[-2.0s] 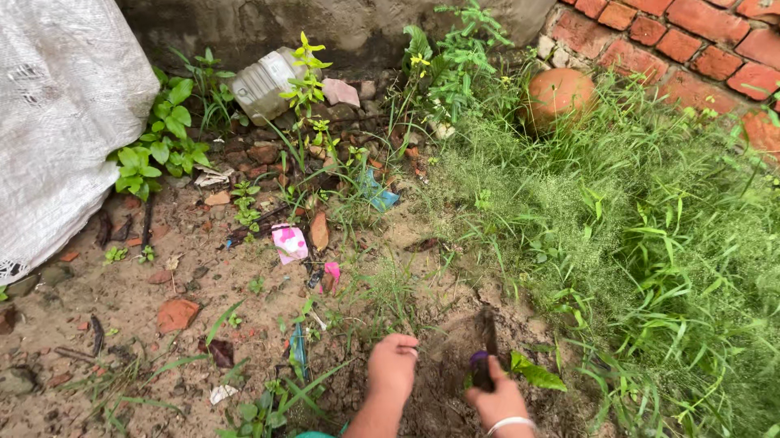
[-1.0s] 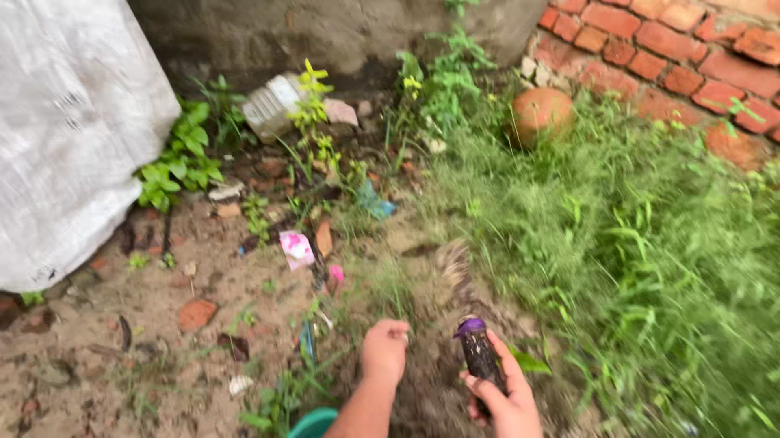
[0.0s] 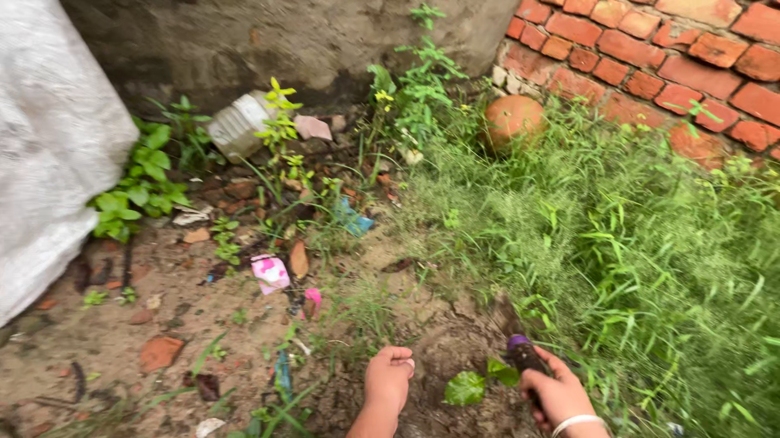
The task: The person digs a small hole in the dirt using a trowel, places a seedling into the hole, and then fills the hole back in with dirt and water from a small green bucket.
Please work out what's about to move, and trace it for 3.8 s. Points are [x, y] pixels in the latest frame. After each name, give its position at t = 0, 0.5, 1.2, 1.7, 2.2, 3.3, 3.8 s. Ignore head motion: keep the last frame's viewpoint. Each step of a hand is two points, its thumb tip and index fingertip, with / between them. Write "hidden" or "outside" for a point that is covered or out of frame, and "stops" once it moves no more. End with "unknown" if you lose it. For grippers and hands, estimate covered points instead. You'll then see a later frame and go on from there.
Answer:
hand trowel with purple collar: [518, 342] [496, 359] [453, 372] [430, 374] [419, 398] [435, 432] outside
left hand: [412, 365]/[410, 355] [418, 370]/[416, 360] [411, 362]/[409, 352] [372, 358]/[371, 344] [359, 367]/[360, 352] [373, 388]/[374, 374] [417, 409]/[416, 397]
right hand: [523, 381]/[530, 351] [484, 383]/[495, 361] [462, 428]/[464, 378] [432, 422]/[431, 372] outside/[434, 391] outside/[456, 432] outside

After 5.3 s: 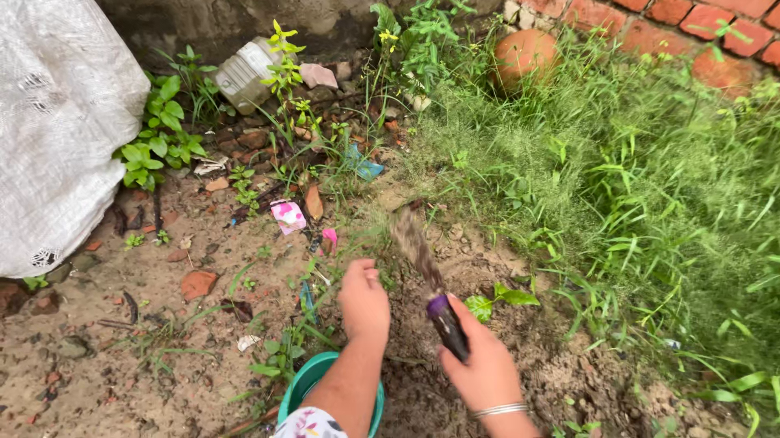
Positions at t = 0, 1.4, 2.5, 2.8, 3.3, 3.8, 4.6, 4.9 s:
hand trowel with purple collar: [436, 301] [430, 333] [452, 389] [426, 385] [412, 348] [405, 352] [419, 357] [478, 347]
left hand: [369, 280]/[371, 269] [368, 302]/[371, 290] [395, 325]/[407, 309] [373, 308]/[380, 292] [336, 305]/[339, 287] [347, 310]/[351, 295] [366, 308]/[375, 297] [376, 300]/[383, 296]
right hand: [444, 354]/[457, 301] [434, 377]/[445, 337] [469, 414]/[478, 359] [446, 411]/[449, 356] [432, 387]/[431, 332] [423, 386]/[417, 331] [437, 402]/[440, 360] [506, 382]/[506, 364]

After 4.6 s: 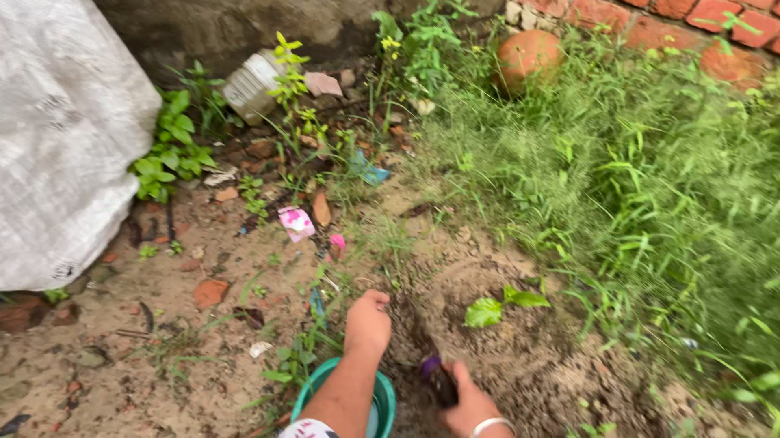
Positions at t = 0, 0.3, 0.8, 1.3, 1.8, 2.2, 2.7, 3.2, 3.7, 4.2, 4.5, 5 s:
hand trowel with purple collar: [430, 361] [490, 350] [502, 382] [483, 373] [462, 348] [486, 358] [507, 368] [511, 378] [521, 386] [544, 378] [573, 374] [546, 371]
left hand: [376, 313]/[384, 302] [385, 304]/[392, 301] [430, 326]/[435, 322] [407, 317]/[408, 315] [402, 312]/[405, 309] [400, 310]/[402, 307] [429, 321]/[433, 320] [446, 332]/[448, 331] [464, 341]/[467, 340] [496, 338]/[497, 338] [494, 337]/[497, 333] [478, 338]/[482, 334]
right hand: [450, 407]/[451, 363] [520, 386]/[519, 367] [518, 401]/[512, 407] [493, 379]/[498, 364] [470, 355]/[470, 346] [495, 354]/[482, 355] [524, 373]/[504, 365] [539, 387]/[519, 377] [526, 389]/[525, 376] [535, 390]/[547, 365] [575, 395]/[588, 365] [550, 383]/[558, 366]

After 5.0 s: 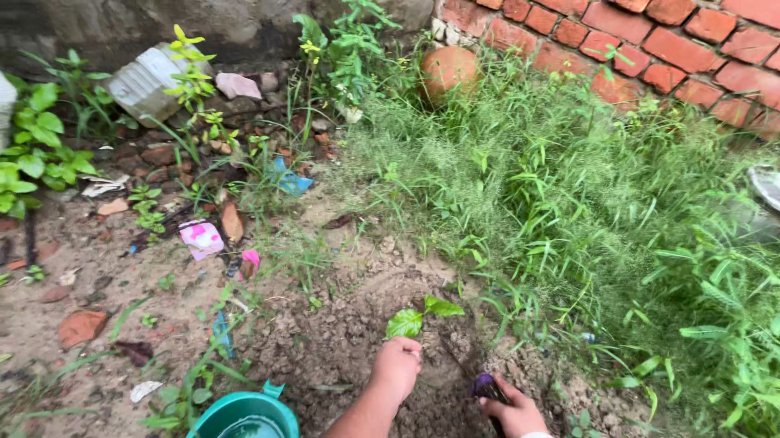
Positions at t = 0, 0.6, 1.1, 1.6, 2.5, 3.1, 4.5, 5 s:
hand trowel with purple collar: [484, 384] [536, 404] [531, 412] [428, 358] [388, 342] [402, 332] [399, 362] [404, 333]
left hand: [417, 356]/[421, 350] [472, 361]/[475, 355] [468, 362]/[473, 353] [350, 304]/[354, 291] [331, 309]/[338, 297] [342, 316]/[348, 307] [340, 324]/[344, 314] [337, 325]/[339, 317]
right hand: [488, 397]/[495, 377] [525, 437]/[539, 391] outside/[538, 402] [435, 362]/[444, 344] [394, 356]/[397, 328] [406, 365]/[409, 323] [400, 376]/[406, 364] [406, 365]/[419, 337]

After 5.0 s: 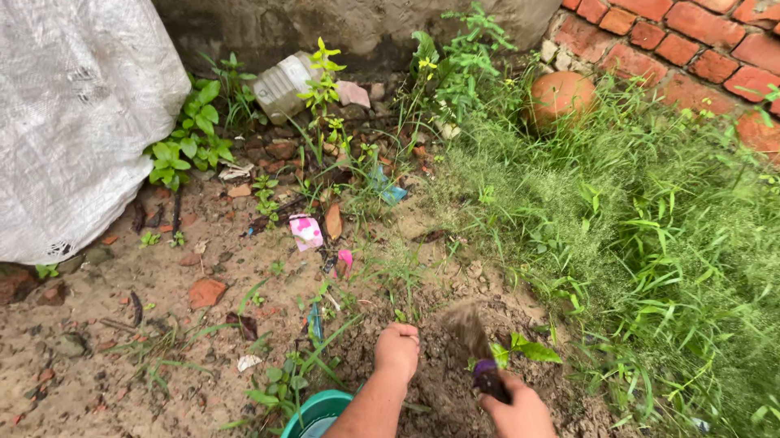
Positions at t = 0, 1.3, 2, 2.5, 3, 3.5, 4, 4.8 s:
hand trowel with purple collar: [484, 366] [458, 330] [511, 343] [470, 325] [514, 332] [501, 345] [466, 310] [528, 342]
left hand: [414, 342]/[417, 334] [390, 307]/[387, 297] [457, 335]/[458, 317] [422, 320]/[422, 304] [452, 327]/[455, 314] [440, 328]/[443, 312] [427, 326]/[415, 305] [433, 328]/[430, 316]
right hand: [485, 401]/[499, 374] [461, 361]/[470, 326] [529, 341]/[531, 343] [473, 352]/[480, 326] [530, 334]/[532, 327] [500, 351]/[514, 344] [465, 341]/[479, 307] [540, 344]/[546, 343]

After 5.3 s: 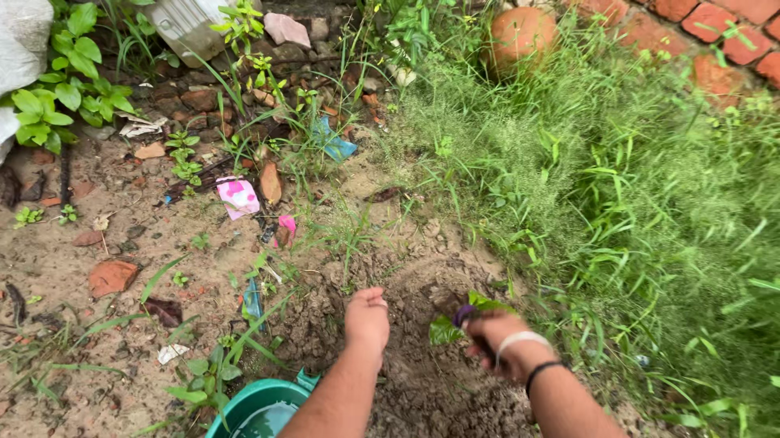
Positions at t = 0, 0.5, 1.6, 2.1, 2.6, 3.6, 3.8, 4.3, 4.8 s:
hand trowel with purple collar: [464, 316] [443, 307] [485, 293] [445, 284] [481, 276] [454, 275] [441, 268] [476, 280] [507, 282]
left hand: [382, 302]/[381, 290] [373, 298]/[379, 286] [406, 300]/[410, 290] [400, 286]/[402, 273] [408, 284]/[409, 272] [408, 292]/[410, 277] [408, 297]/[407, 280] [420, 293]/[419, 282] [429, 296]/[429, 284]
right hand: [468, 326]/[474, 320] [430, 346]/[459, 309] [494, 293]/[499, 296] [453, 333]/[458, 286] [499, 282]/[507, 275] [478, 327]/[456, 273] [444, 307]/[448, 263] [487, 314]/[498, 297] [520, 298]/[524, 280]

